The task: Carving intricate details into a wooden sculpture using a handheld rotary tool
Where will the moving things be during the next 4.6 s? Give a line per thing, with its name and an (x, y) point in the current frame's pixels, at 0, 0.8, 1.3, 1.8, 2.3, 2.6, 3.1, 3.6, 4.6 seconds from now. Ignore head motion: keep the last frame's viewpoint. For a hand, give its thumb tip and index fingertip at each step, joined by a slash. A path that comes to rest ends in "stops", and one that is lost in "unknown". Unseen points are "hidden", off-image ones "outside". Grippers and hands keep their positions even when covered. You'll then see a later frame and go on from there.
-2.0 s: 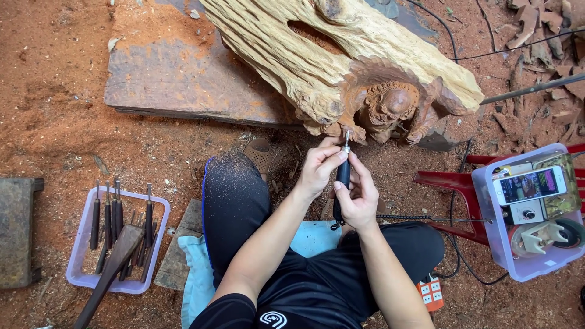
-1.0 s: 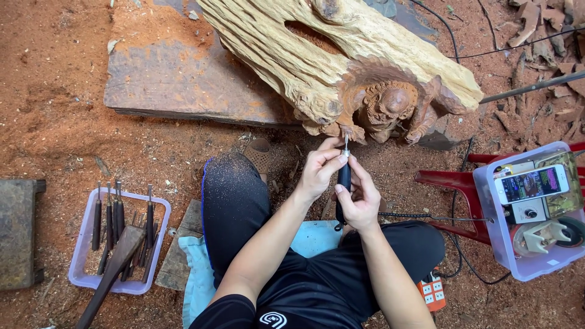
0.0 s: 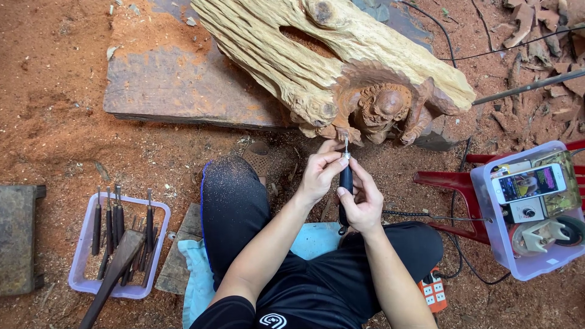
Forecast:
black handheld rotary carving tool: (346, 184) (354, 182) (357, 182) (359, 183) (345, 183) (339, 172) (341, 163) stops
left hand: (346, 160)/(350, 162) (352, 157)/(358, 157) (352, 157)/(357, 155) (351, 156)/(355, 153) (343, 168)/(350, 165) (340, 164)/(343, 154) (336, 153)/(340, 146) stops
right hand: (345, 188)/(356, 159) (350, 186)/(359, 156) (355, 187)/(360, 155) (356, 186)/(359, 154) (340, 192)/(351, 164) (344, 176)/(344, 164) (343, 167)/(340, 155) stops

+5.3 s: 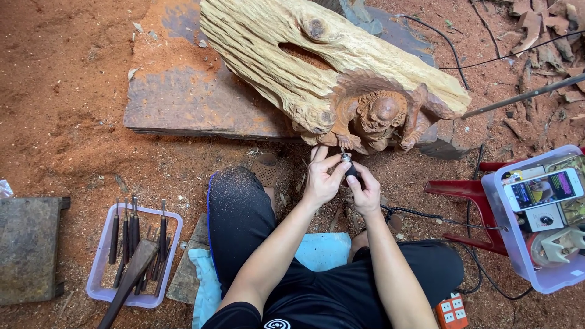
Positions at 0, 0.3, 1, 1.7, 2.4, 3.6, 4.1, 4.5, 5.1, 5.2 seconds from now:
black handheld rotary carving tool: (350, 170) (352, 171) (355, 170) (357, 170) (366, 178) (364, 176) (361, 187) (352, 201) (367, 205) (369, 206)
left hand: (343, 164)/(347, 158) (345, 163)/(349, 157) (348, 164)/(351, 158) (349, 164)/(352, 158) (358, 169)/(361, 163) (357, 164)/(359, 159) (360, 182)/(360, 174) (358, 195)/(365, 187) (373, 192)/(380, 192) (378, 193)/(384, 192)
right hand: (350, 173)/(347, 162) (352, 174)/(349, 161) (355, 173)/(352, 161) (356, 173)/(353, 160) (366, 186)/(374, 162) (365, 183)/(364, 163) (349, 187)/(348, 177) (336, 200)/(340, 213) (359, 214)/(360, 206) (362, 213)/(360, 208)

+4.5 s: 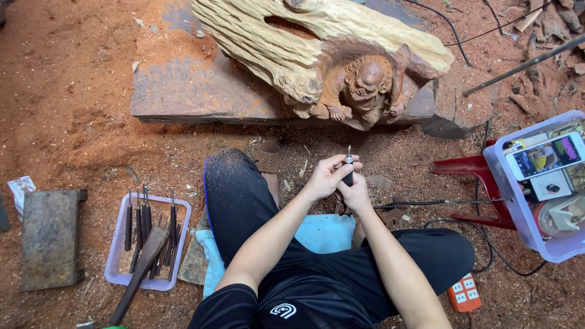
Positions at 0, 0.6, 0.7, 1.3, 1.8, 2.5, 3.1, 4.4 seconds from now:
black handheld rotary carving tool: (348, 174) (361, 174) (364, 175) (359, 169) (359, 145) (357, 146) (359, 148) (360, 153)
left hand: (353, 166)/(359, 157) (366, 160)/(373, 159) (370, 160)/(377, 159) (386, 151)/(388, 160) (385, 119)/(383, 136) (386, 122)/(384, 136) (386, 127)/(388, 140) (387, 132)/(388, 143)
right hand: (334, 176)/(338, 188) (355, 184)/(356, 178) (357, 183)/(356, 179) (337, 183)/(335, 171) (343, 154)/(340, 146) (339, 158)/(335, 150) (339, 161)/(337, 152) (338, 168)/(338, 160)

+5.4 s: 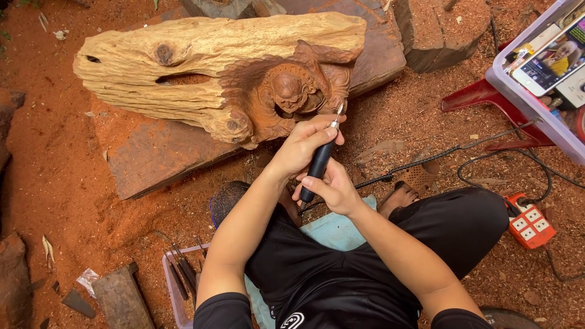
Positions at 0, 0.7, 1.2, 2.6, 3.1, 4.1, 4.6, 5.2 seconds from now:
black handheld rotary carving tool: (320, 158) (323, 158) (344, 174) (349, 157) (349, 155) (359, 151) (358, 144) (358, 136)
left hand: (334, 129)/(344, 139) (336, 129)/(345, 137) (345, 142)/(355, 151) (346, 119)/(359, 120) (350, 115)/(360, 115) (358, 118)/(368, 113) (353, 107)/(367, 102) (358, 96)/(363, 106)
right hand: (302, 184)/(301, 170) (307, 182)/(306, 170) (337, 205)/(353, 165) (347, 173)/(348, 125) (349, 169)/(351, 122) (356, 168)/(363, 120) (358, 161)/(358, 115) (356, 157)/(358, 106)

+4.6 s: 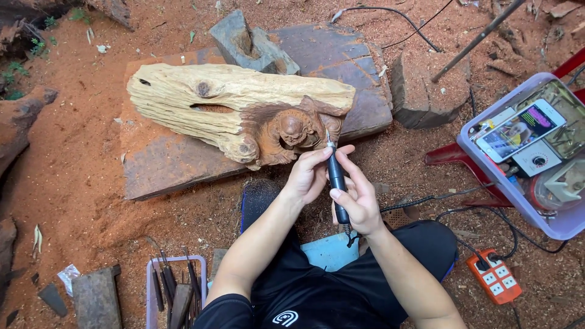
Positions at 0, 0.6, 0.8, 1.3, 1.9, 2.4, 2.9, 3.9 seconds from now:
black handheld rotary carving tool: (336, 179) (336, 173) (341, 174) (336, 171) (343, 169) (353, 169) stops
left hand: (334, 150)/(345, 148) (338, 143)/(341, 151) (343, 142)/(348, 150) (338, 142)/(344, 150) (344, 137)/(349, 147) (350, 144)/(354, 158) (342, 145)/(348, 151) (342, 145)/(349, 151)
right hand: (335, 193)/(340, 157) (333, 189)/(340, 150) (338, 190)/(345, 153) (334, 185)/(336, 148) (340, 179)/(341, 142) (352, 179)/(353, 142) (353, 180)/(348, 141) (355, 180)/(344, 143)

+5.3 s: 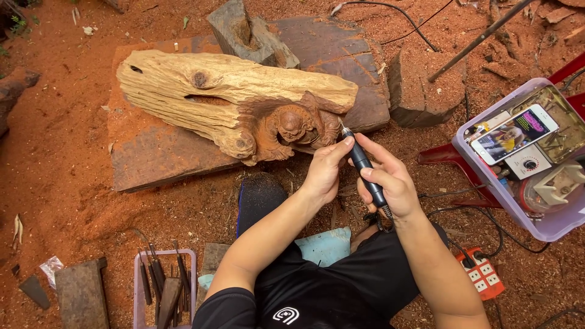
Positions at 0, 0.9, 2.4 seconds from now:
left hand: (352, 141)/(358, 147) (344, 140)/(353, 141) (367, 149)/(381, 153)
right hand: (365, 172)/(358, 136) (357, 178)/(348, 143) (374, 197)/(369, 161)

